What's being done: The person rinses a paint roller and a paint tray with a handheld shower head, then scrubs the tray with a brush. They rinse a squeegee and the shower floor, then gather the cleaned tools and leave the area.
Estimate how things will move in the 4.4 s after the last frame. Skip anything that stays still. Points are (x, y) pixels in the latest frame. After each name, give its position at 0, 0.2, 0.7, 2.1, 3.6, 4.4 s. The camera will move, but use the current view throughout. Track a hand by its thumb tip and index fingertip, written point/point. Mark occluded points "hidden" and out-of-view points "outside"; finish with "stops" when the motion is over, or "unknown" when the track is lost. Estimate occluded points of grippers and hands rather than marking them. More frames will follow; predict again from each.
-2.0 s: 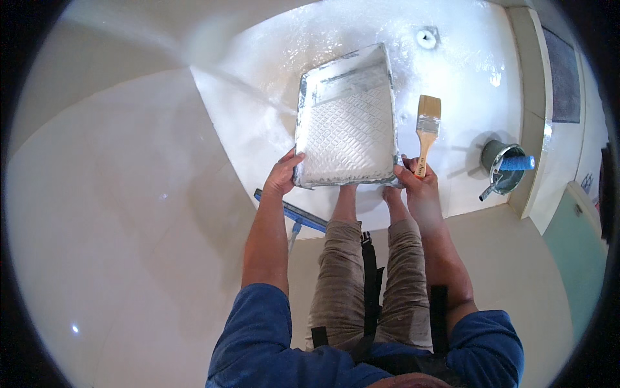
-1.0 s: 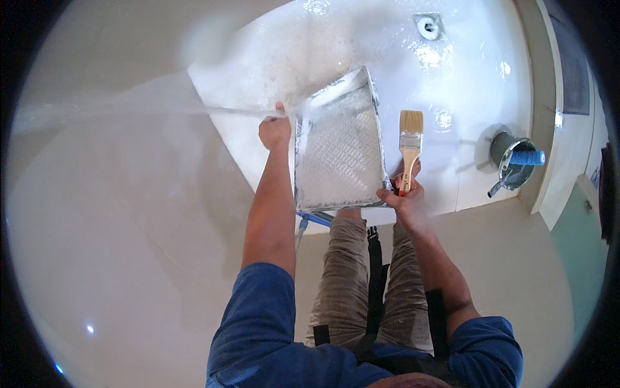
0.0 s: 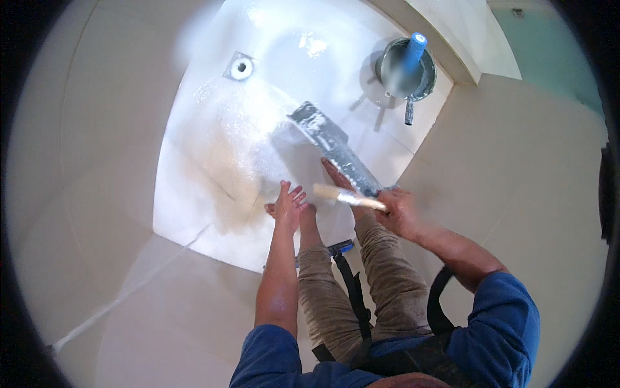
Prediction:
paint-stained roller tray: (334, 150) (387, 162) (289, 193) (96, 212) (252, 120) (120, 145)
wooden paintbrush with orange tip: (351, 198) (433, 166) (444, 309) (96, 245) (264, 214) (131, 138)
dark bucket with blue paint roller and white stick: (406, 70) (406, 70) (406, 70) (247, 31) hidden (304, 48)
left hand: (282, 184)/(288, 186) (274, 208)/(280, 209) (163, 254)/(197, 242) (82, 300)/(76, 278) (167, 223)/(158, 183) (122, 232)/(108, 218)
right hand: (383, 215)/(385, 205) (436, 213)/(447, 209) (340, 371)/(385, 372) (206, 62)/(213, 68) (302, 126)/(300, 126) (324, 88)/(319, 89)

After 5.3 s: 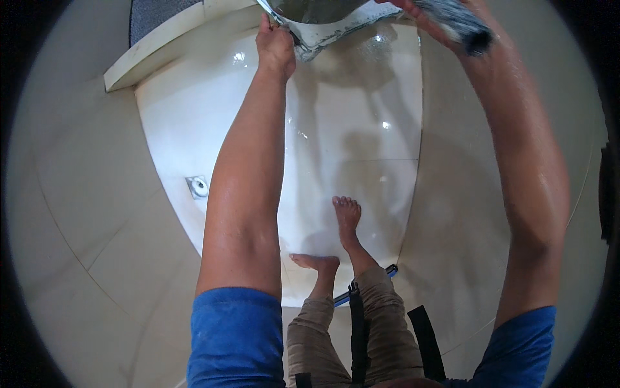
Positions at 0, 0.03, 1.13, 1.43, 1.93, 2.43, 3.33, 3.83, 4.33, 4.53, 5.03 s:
paint-stained roller tray: (325, 29) (325, 31) (364, 22) stops
dark bucket with blue paint roller and white stick: (315, 8) (316, 8) (383, 31) stops
long-handled blue floor squeegee: (344, 298) (344, 298) (344, 298) (344, 298) (344, 298) (344, 298) (312, 361) (290, 281) (248, 239) (254, 196) (239, 113)
left hand: (288, 23)/(279, 10) (289, 22)/(279, 10) (300, 298)/(298, 291) (295, 316)/(299, 311) (354, 329)/(358, 322) (417, 343)/(424, 330) outside (319, 362)/(305, 359) (268, 323)/(262, 319) (261, 303)/(251, 299) (229, 281)/(212, 266)
right hand: outside outside (411, 16)/(400, 18) (363, 150)/(363, 156) (297, 240)/(300, 235) (334, 184)/(337, 171) outside unknown

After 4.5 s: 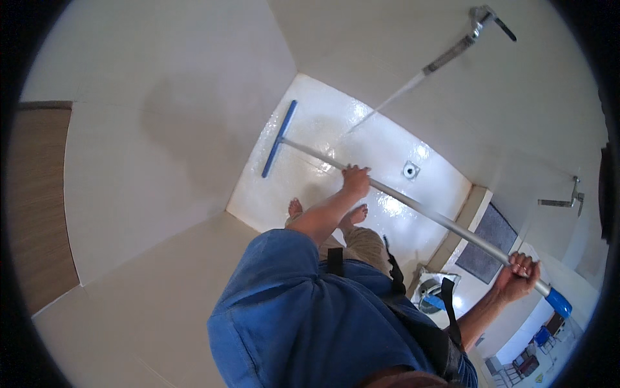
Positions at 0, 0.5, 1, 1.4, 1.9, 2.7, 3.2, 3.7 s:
long-handled blue floor squeegee: (402, 199) (463, 231) (425, 172) (425, 176) (470, 252) (395, 224) (427, 243) (461, 286)
left hand: (367, 181)/(368, 171) (423, 209)/(430, 202) (370, 148)/(371, 141) (371, 156)/(370, 142) (439, 229)/(449, 218) (343, 201)/(346, 190) (389, 220)/(398, 210) (438, 259)/(454, 244)
right hand: (541, 264)/(529, 276) (566, 318)/(557, 327) (530, 236)/(521, 244) (527, 240)/(518, 250) (544, 354)/(534, 362) (505, 270)/(497, 279) (552, 321)/(542, 328) unknown

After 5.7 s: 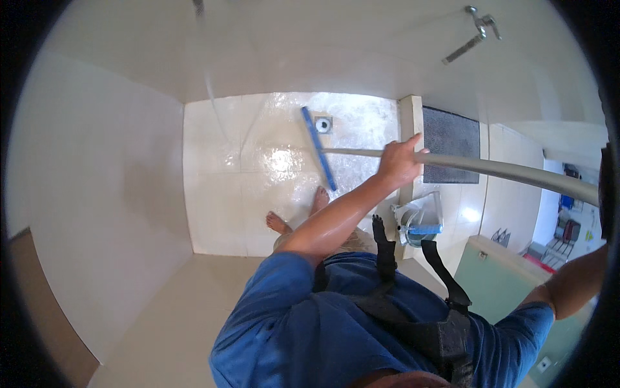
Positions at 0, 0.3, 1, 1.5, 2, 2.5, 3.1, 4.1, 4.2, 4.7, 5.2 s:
long-handled blue floor squeegee: (455, 163) (394, 174) (188, 131) (264, 195) (317, 195) (390, 167) (401, 154) (316, 92) (312, 102) (299, 106) (262, 140)
left hand: (425, 155)/(418, 137) (338, 168)/(336, 148) (227, 147)/(244, 103) (273, 272)/(340, 200) (396, 255)/(443, 235) (463, 148)/(468, 177) (454, 129)/(451, 148) (299, 13)/(334, 30) (268, 31)/(310, 41) (274, 73)/(296, 84) (190, 116)/(212, 134)

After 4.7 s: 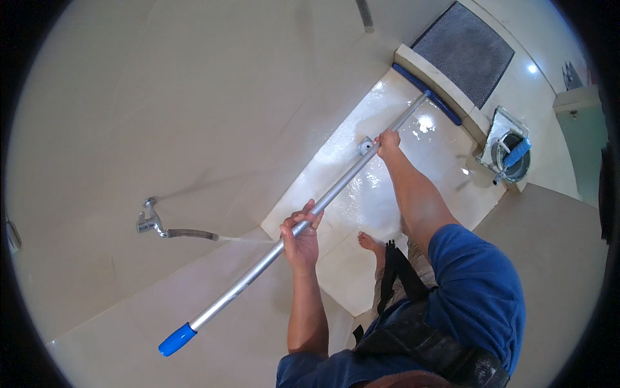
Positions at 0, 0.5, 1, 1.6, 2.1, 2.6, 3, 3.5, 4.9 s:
long-handled blue floor squeegee: (327, 199) (328, 242) (317, 290) (313, 272) (287, 289) (340, 249) (323, 244) (258, 235) (291, 375)
left hand: (280, 229)/(302, 220) (262, 302)/(287, 303) (256, 361)/(279, 350) (253, 320)/(282, 315) (215, 343)/(231, 328) (292, 291)/(332, 300) (248, 298)/(305, 313) (159, 314)/(218, 315) (335, 311)/(331, 307)
right hand: (386, 132)/(387, 130) (359, 188)/(358, 189) (348, 223)/(352, 220) (361, 212)/(365, 209) (352, 226)/(353, 225) (413, 243)/(415, 242) (394, 226)/(393, 222) (341, 187)/(343, 185) unknown

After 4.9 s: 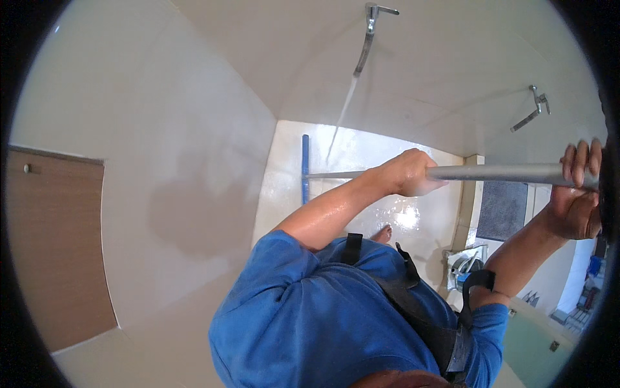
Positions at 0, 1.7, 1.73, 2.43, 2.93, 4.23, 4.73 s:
long-handled blue floor squeegee: (455, 173) (488, 277) (488, 277) (503, 269) (511, 267) (523, 253) (429, 174)
left hand: (440, 183)/(426, 184) (458, 252)/(470, 247) (459, 251)/(471, 247) (482, 244)/(494, 237) (488, 247)/(495, 238) (512, 264)/(512, 262) (490, 142)/(507, 155)

